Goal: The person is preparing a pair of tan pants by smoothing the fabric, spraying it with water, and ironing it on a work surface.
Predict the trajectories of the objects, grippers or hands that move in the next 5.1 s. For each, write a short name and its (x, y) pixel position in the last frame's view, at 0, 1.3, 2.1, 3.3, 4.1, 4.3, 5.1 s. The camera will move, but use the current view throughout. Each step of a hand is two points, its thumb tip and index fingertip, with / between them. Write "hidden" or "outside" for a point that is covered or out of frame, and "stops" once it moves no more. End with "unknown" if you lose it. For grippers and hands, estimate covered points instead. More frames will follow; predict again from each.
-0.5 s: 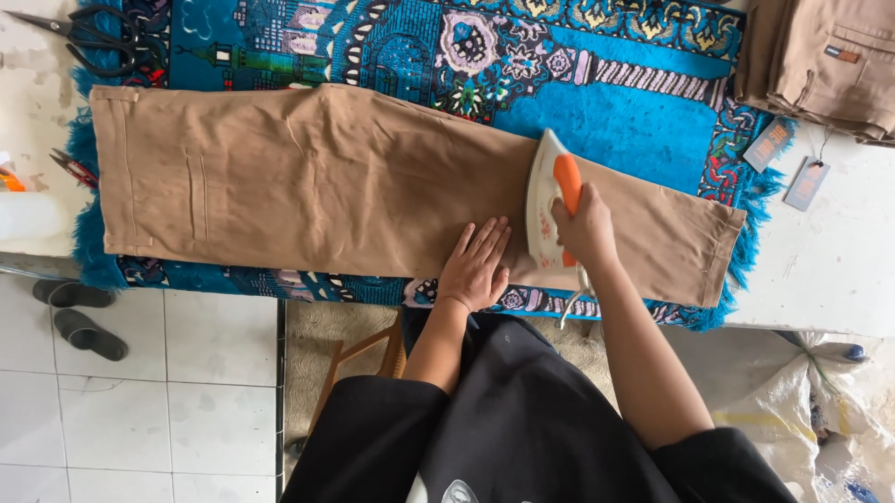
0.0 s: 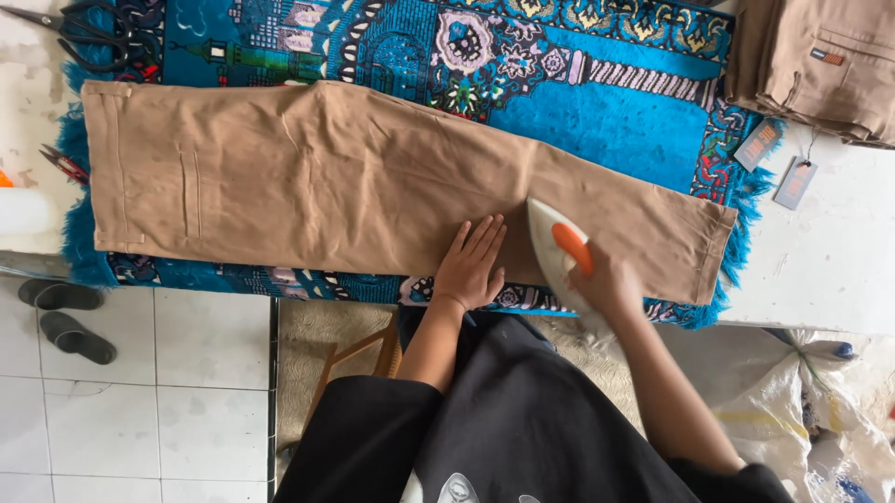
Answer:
white iron with orange handle: (564, 256) (590, 257) (585, 279) (586, 223) (585, 240) (591, 179) (589, 190)
right hand: (572, 271)/(585, 247) (608, 265)/(608, 250) (607, 291)/(601, 273) (607, 234)/(612, 219) (606, 251)/(608, 236) (609, 190)/(617, 176) (612, 200)/(612, 193)

